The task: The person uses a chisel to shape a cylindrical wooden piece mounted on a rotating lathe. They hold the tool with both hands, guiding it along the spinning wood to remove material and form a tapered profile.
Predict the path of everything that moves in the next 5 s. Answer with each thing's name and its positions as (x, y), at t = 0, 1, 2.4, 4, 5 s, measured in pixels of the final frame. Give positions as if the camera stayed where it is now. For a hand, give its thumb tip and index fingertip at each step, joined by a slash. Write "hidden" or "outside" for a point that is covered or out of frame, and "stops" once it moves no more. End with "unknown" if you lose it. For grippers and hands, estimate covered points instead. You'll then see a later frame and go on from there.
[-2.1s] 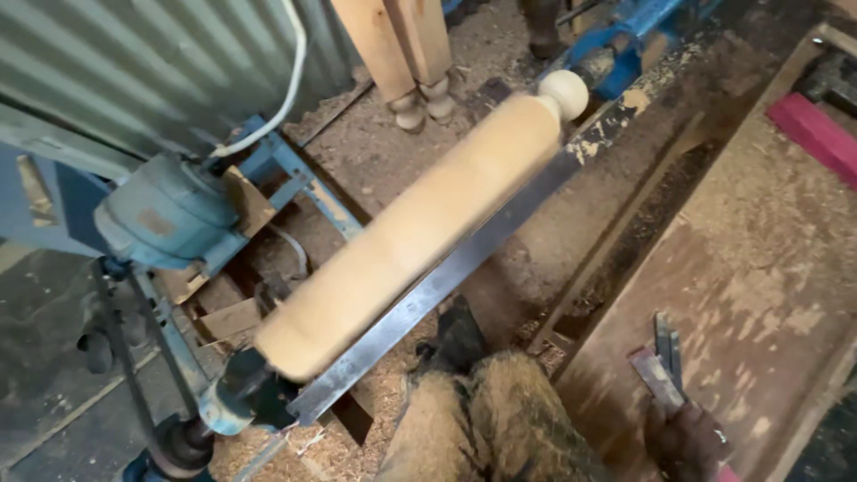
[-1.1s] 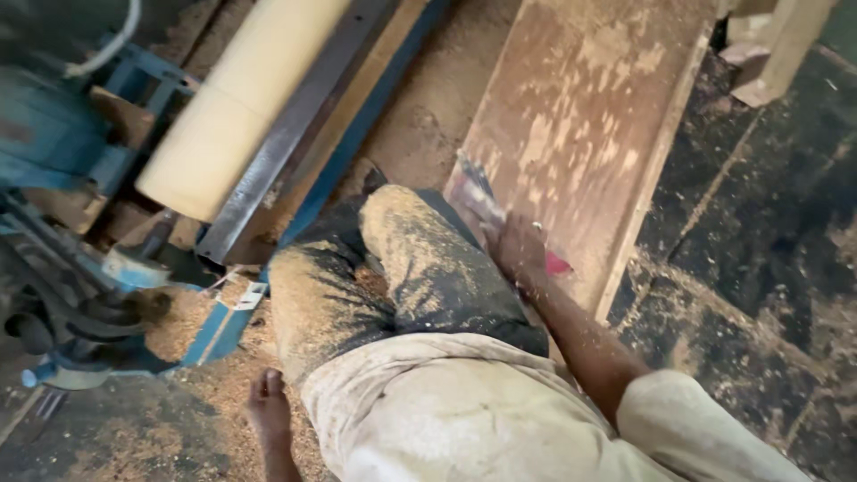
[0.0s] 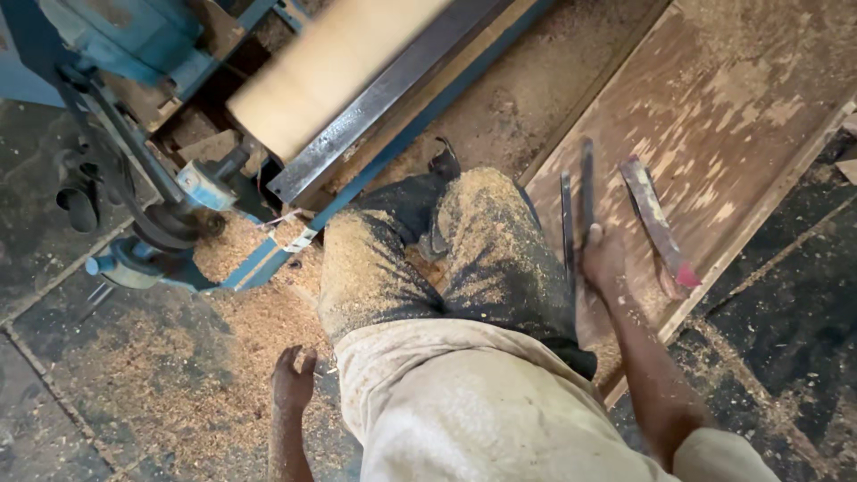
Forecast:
flat gray metal chisel: (587, 214) (532, 281) (435, 177) (432, 181) (398, 213)
left hand: (315, 352)/(297, 344) (464, 254)/(475, 225) (398, 146)/(409, 117) (397, 138)/(405, 117) (372, 172)/(379, 152)
right hand: (590, 224)/(588, 235) (519, 253)/(518, 271) (450, 209)/(447, 188) (444, 212)/(447, 186) (417, 237)/(407, 215)

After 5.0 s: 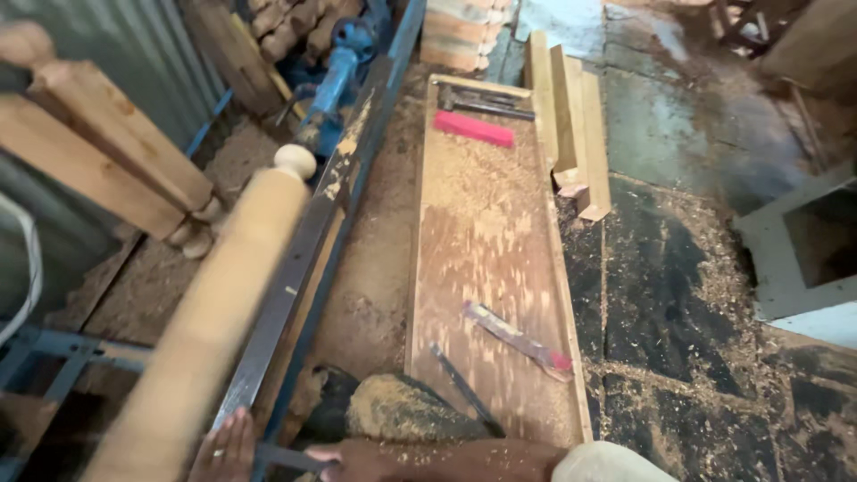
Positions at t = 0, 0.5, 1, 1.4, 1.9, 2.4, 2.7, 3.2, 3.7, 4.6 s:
flat gray metal chisel: (297, 462) (288, 460) (291, 466) outside (294, 478) (295, 471) (289, 470) outside outside outside
left hand: (252, 436)/(251, 412) (259, 422)/(255, 410) (212, 461)/(224, 433) (226, 460)/(214, 442) (232, 466)/(224, 445) (240, 457)/(214, 451) (236, 453)/(217, 449) (225, 468)/(219, 447) (216, 468)/(211, 455) outside/(199, 473)
right hand: (329, 476)/(308, 457) (335, 476)/(322, 463) outside/(309, 463) outside/(296, 472) outside/(306, 463) (321, 480)/(303, 453) (317, 480)/(300, 453) outside outside/(298, 471) outside/(293, 475)

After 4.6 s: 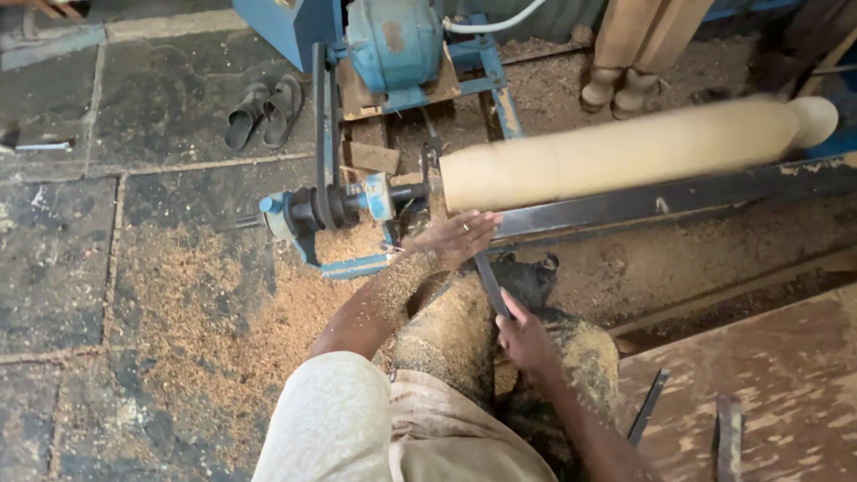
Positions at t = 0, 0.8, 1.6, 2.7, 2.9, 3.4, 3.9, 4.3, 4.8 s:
flat gray metal chisel: (494, 292) (494, 294) (496, 296) (501, 293) (500, 294) (492, 295) (499, 294) (504, 291) (511, 289)
left hand: (478, 235)/(495, 222) (479, 237)/(494, 222) (476, 239)/(493, 224) (478, 235)/(492, 220) (473, 234)/(490, 220) (479, 235)/(492, 220) (494, 244)/(520, 228) (506, 232)/(525, 220) (502, 230)/(520, 219)
right hand: (497, 318)/(500, 289) (497, 321)/(501, 290) (498, 321)/(503, 292) (502, 315)/(507, 285) (505, 314)/(508, 284) (495, 319)/(499, 289) (493, 320)/(503, 295) (502, 322)/(514, 295) (512, 317)/(517, 284)

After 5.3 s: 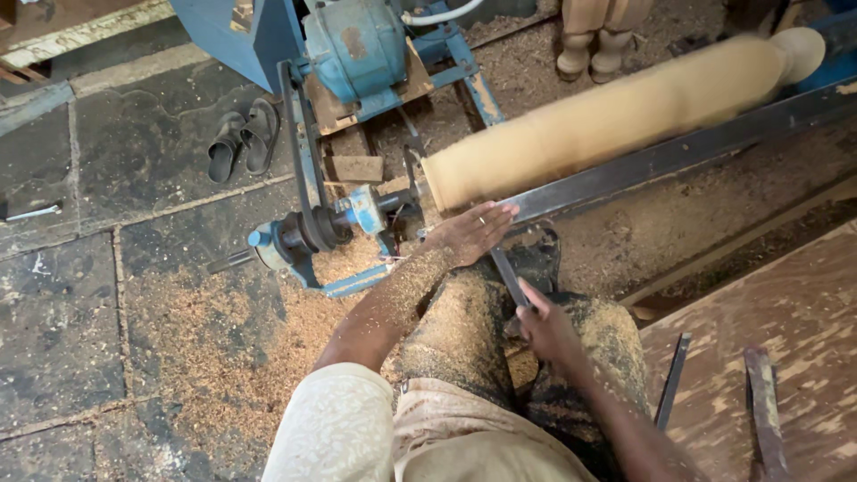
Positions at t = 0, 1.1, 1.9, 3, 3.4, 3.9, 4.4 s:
flat gray metal chisel: (513, 284) (515, 285) (502, 287) (492, 287) (501, 289) (530, 280) (530, 275)
left hand: (493, 225)/(509, 212) (494, 225)/(513, 213) (482, 234)/(501, 214) (476, 242)/(499, 225) (490, 247)/(516, 227) (511, 229)/(538, 213) (507, 222)/(529, 206)
right hand: (520, 313)/(523, 282) (521, 310)/(521, 276) (503, 318)/(510, 290) (496, 317)/(501, 287) (500, 319)/(507, 295) (534, 312)/(540, 287) (539, 307)/(538, 277)

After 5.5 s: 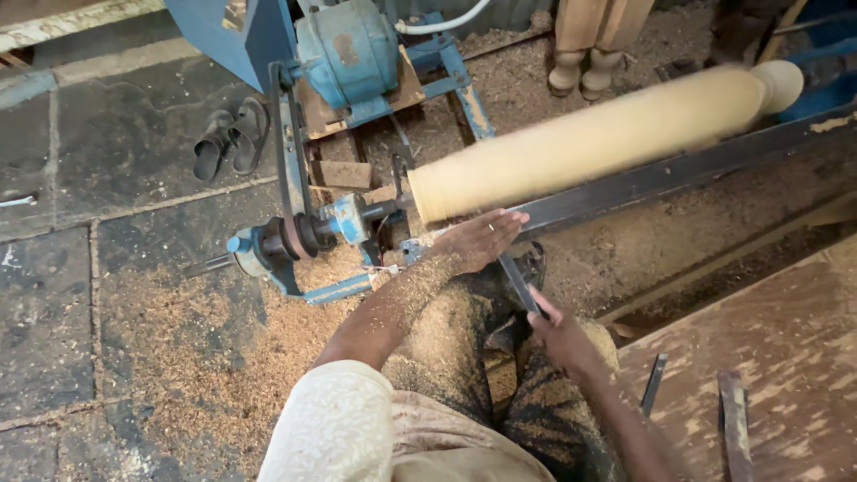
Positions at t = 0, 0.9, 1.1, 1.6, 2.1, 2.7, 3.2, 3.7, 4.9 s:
flat gray metal chisel: (521, 288) (517, 290) (521, 289) (519, 290) (506, 292) (518, 286) (508, 291) (487, 298) (480, 302)
left hand: (500, 236)/(516, 220) (490, 241)/(511, 223) (491, 239)/(508, 222) (495, 237)/(518, 222) (488, 245)/(511, 223) (486, 237)/(505, 220) (485, 243)/(503, 223) (477, 245)/(494, 224) (466, 269)/(495, 241)
right hand: (530, 320)/(534, 290) (525, 322)/(527, 291) (533, 316)/(533, 288) (528, 319)/(529, 290) (503, 321)/(510, 296) (530, 315)/(527, 284) (512, 321)/(516, 292) (488, 326)/(495, 298) (481, 331)/(487, 306)

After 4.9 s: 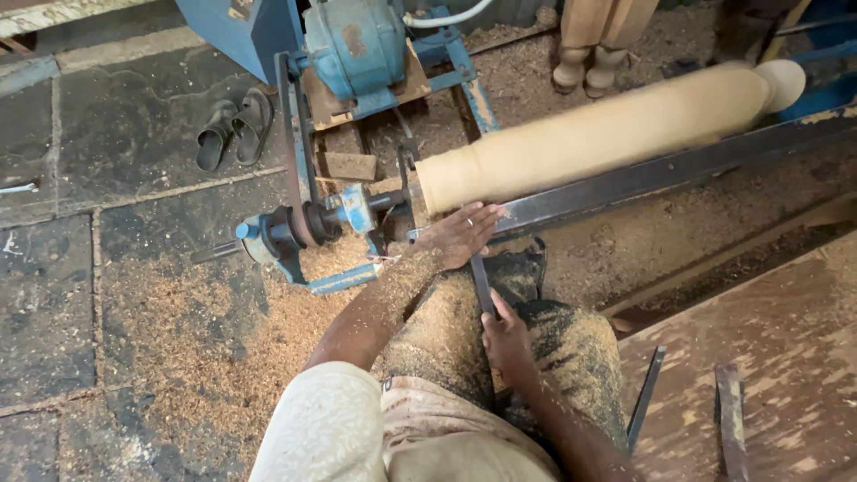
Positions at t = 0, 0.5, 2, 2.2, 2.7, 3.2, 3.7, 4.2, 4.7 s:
flat gray metal chisel: (483, 291) (518, 282) (531, 278) (533, 275) (537, 271) (541, 270) (532, 280) (533, 288) (542, 277)
left hand: (471, 257)/(500, 230) (476, 305)/(495, 280) (516, 232)/(539, 215) (514, 231)/(537, 213) (511, 228)/(535, 212) (510, 231)/(532, 212) (515, 230)/(536, 215) (528, 243)/(550, 226) (523, 233)/(544, 216)
right hand: (484, 319)/(490, 295) (503, 321)/(508, 294) (538, 303)/(537, 281) (542, 301)/(541, 274) (548, 296)/(544, 271) (554, 291)/(549, 268) (538, 303)/(538, 280) (535, 314)/(538, 287) (549, 296)/(548, 264)

